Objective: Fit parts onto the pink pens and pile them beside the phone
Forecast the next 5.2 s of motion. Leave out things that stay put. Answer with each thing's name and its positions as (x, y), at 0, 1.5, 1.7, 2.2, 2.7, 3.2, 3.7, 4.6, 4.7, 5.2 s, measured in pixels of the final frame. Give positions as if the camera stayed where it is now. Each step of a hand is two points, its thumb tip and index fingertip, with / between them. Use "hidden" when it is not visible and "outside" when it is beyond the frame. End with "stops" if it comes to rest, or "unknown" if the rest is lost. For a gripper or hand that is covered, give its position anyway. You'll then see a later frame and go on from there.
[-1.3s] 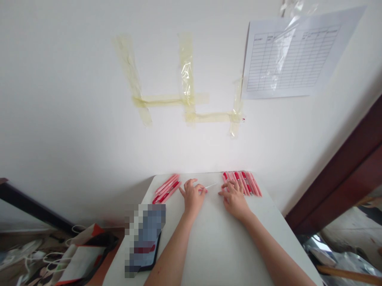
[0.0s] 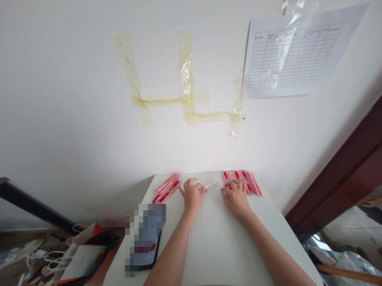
pink pen barrel: hidden (202, 191) (202, 190) (201, 189) (211, 193) stops
left hand: (204, 189)/(204, 189) (197, 191)/(199, 188) (197, 191)/(199, 189) (195, 192)/(197, 190) (208, 195)/(209, 193) (205, 190)/(202, 186) stops
right hand: (226, 195)/(222, 190) (223, 197)/(225, 200) (221, 197)/(224, 201) (221, 197)/(224, 200) (221, 195)/(219, 190) (221, 193)/(220, 192) stops

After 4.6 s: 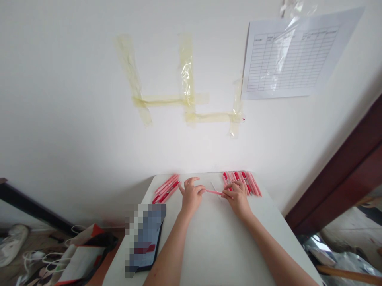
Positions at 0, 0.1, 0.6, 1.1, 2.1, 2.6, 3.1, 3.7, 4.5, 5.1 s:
pink pen barrel: (211, 191) (212, 192) (212, 191) (212, 189) (209, 188) (208, 188) (206, 188) (205, 187) (204, 190) (202, 191)
left hand: (203, 191)/(206, 192) (203, 191)/(206, 192) (205, 190)/(207, 191) (205, 189)/(207, 185) (203, 184)/(203, 185) (200, 184)/(201, 184) (198, 184)/(200, 185) (197, 184)/(199, 185) (196, 186)/(197, 187) (196, 186)/(197, 188)

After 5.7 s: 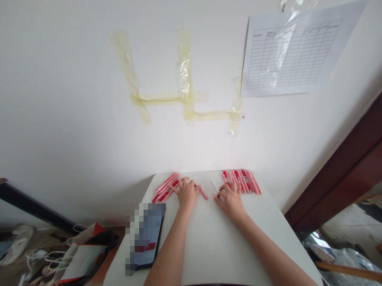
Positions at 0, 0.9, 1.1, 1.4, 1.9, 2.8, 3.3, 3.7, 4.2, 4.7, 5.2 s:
left hand: (198, 186)/(196, 188) (207, 193)/(205, 191) (215, 199)/(211, 195) (215, 199)/(212, 196) (207, 197)/(207, 194) (205, 194)/(207, 191) (203, 190)/(205, 189) (208, 190)/(210, 186) (212, 189)/(216, 190) (212, 190)/(214, 191) (210, 187)/(213, 184)
right hand: (216, 196)/(218, 198) (218, 192)/(220, 194) (222, 190)/(222, 191) (224, 189)/(223, 188) (219, 193)/(218, 192) (216, 196)/(217, 193) (230, 188)/(227, 188) (225, 190)/(225, 191) (224, 191)/(224, 193) (225, 191)/(224, 192) (228, 188)/(228, 188)

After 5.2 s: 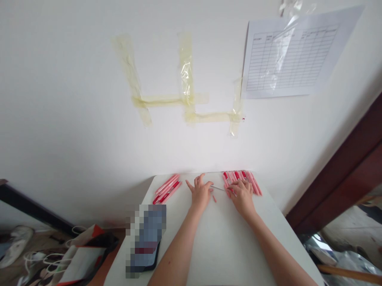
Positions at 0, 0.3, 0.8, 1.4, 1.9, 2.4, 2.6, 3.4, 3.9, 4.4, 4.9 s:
thin white pen refill: (218, 188) (218, 189) (217, 188) (217, 187) (219, 189) (212, 184) stops
left hand: (210, 189)/(213, 186) (211, 189)/(213, 187) (208, 187)/(211, 187) (208, 186)/(211, 186) (211, 187)/(213, 188) (206, 186)/(208, 185) (205, 186)/(207, 185) stops

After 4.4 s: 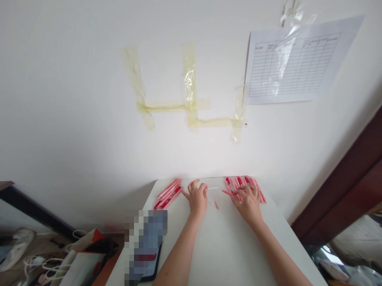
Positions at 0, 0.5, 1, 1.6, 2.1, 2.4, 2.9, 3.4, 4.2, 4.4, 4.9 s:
thin white pen refill: (213, 188) (213, 188) (214, 189) (215, 191) (217, 195) (217, 195) (217, 191) (218, 191) (224, 189) stops
left hand: (205, 191)/(207, 190) (204, 190)/(207, 189) (205, 191)/(208, 190) (208, 192)/(210, 191) (212, 194)/(215, 194) (213, 195)/(216, 195) (210, 194)/(213, 186) (209, 193)/(212, 187) (204, 194)/(207, 189) (201, 195)/(203, 191) (207, 204)/(209, 201)
right hand: (234, 195)/(235, 195) (237, 193)/(237, 193) (236, 193)/(236, 193) (234, 194)/(234, 193) (228, 199)/(228, 199) (228, 199)/(226, 197) (229, 200)/(226, 198) (227, 201)/(225, 199) (229, 201)/(225, 196) (229, 202)/(225, 197) (219, 205)/(221, 202)

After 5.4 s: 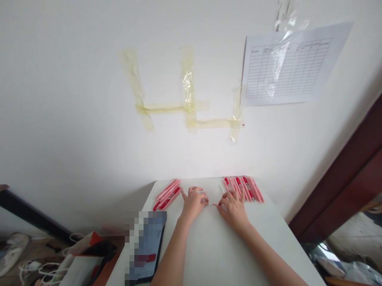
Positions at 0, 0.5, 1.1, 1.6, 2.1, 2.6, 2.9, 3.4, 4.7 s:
pink pen barrel: (202, 199) (202, 199) (202, 199) (202, 199) (202, 199) (202, 199) (202, 199) (207, 205) (215, 203)
small pink pen tip piece: (215, 205) (216, 202) (217, 202) (216, 203) (216, 203) (219, 200) stops
left hand: (207, 203)/(208, 203) (208, 203)/(209, 202) (209, 203)/(210, 202) (213, 204)/(214, 203) (214, 204)/(214, 203) (202, 195)/(202, 195) (197, 196)/(197, 196) (203, 204)/(207, 201) (215, 206)/(215, 204)
right hand: (218, 204)/(220, 205) (220, 203)/(221, 203) (220, 202)/(221, 203) (220, 202)/(220, 202) (220, 203)/(219, 201) (223, 200)/(222, 200) stops

